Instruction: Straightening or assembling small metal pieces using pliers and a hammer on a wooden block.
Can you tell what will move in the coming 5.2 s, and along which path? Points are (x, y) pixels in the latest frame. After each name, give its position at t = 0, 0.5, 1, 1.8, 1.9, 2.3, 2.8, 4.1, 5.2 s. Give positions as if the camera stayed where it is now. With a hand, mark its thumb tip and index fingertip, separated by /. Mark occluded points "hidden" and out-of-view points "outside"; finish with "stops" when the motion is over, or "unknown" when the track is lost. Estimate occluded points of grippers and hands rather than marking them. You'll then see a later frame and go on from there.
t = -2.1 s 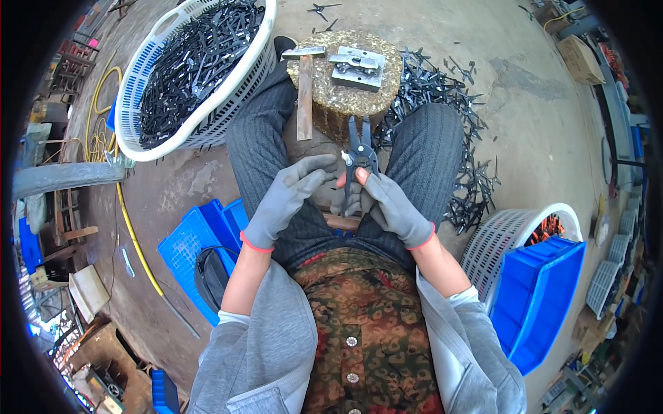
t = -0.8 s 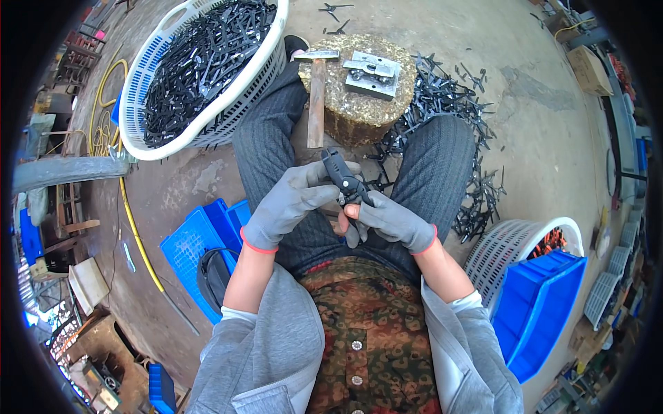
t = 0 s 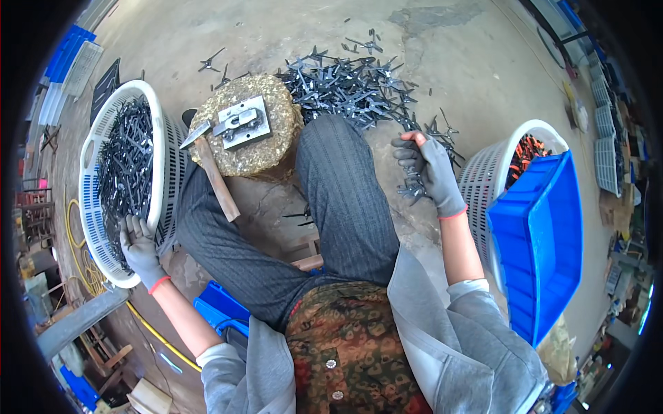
black metal wire-stripper pliers: hidden hidden (372, 148) (318, 185) (306, 198) (283, 199) (279, 200) (245, 248) hidden
left hand: (122, 233)/(124, 218) (174, 238)/(182, 223) (196, 223)/(207, 210) (283, 233)/(309, 238) (274, 243)/(297, 255) (302, 245)/(319, 253) (237, 250)/(253, 224) (212, 245)/(227, 242) (146, 220)/(130, 201)
right hand: (421, 135)/(403, 138) (358, 126)/(360, 119) (377, 147)/(378, 148) (367, 209)/(357, 222) (355, 223)/(346, 233) (287, 221)/(274, 234) (289, 215)/(284, 232) (272, 251)/(277, 251) (320, 119)/(321, 120)

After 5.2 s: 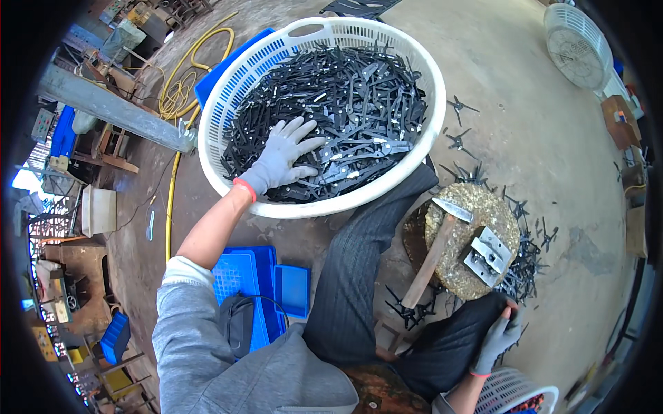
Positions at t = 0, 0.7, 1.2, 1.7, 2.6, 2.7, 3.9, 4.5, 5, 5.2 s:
left hand: (312, 172)/(321, 139) (305, 74)/(300, 69) (368, 163)/(382, 130) (378, 64)/(369, 44) (296, 141)/(296, 115) (288, 127)/(286, 105) (327, 53)/(309, 55) (381, 76)/(372, 56) (325, 110)/(321, 91) (339, 157)/(336, 121)
right hand: (510, 307)/(507, 303) (513, 319)/(514, 315) (513, 317)/(513, 314) (509, 312)/(509, 310) (516, 311)/(517, 307) (514, 308)/(515, 306) (517, 314)/(519, 313) (514, 330)/(514, 329) (514, 322)/(514, 320) (513, 325)/(514, 323)

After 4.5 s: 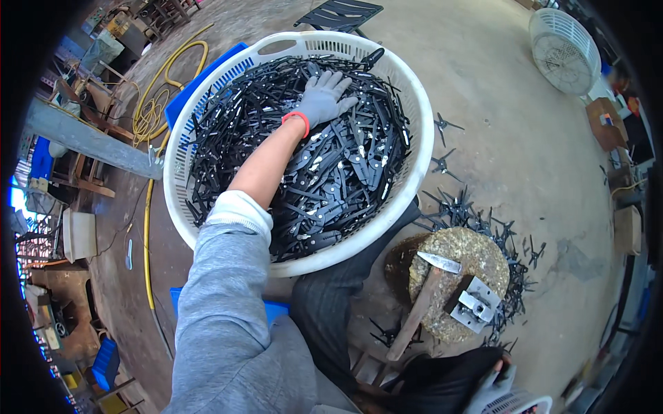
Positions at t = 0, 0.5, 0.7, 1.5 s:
left hand: (354, 101)/(344, 77) (291, 150)/(287, 126) (309, 202)/(304, 161) (278, 189)/(267, 158)
right hand: (501, 362)/(501, 360) (500, 357)/(501, 352) (499, 358)/(501, 354) (499, 349)/(500, 346)

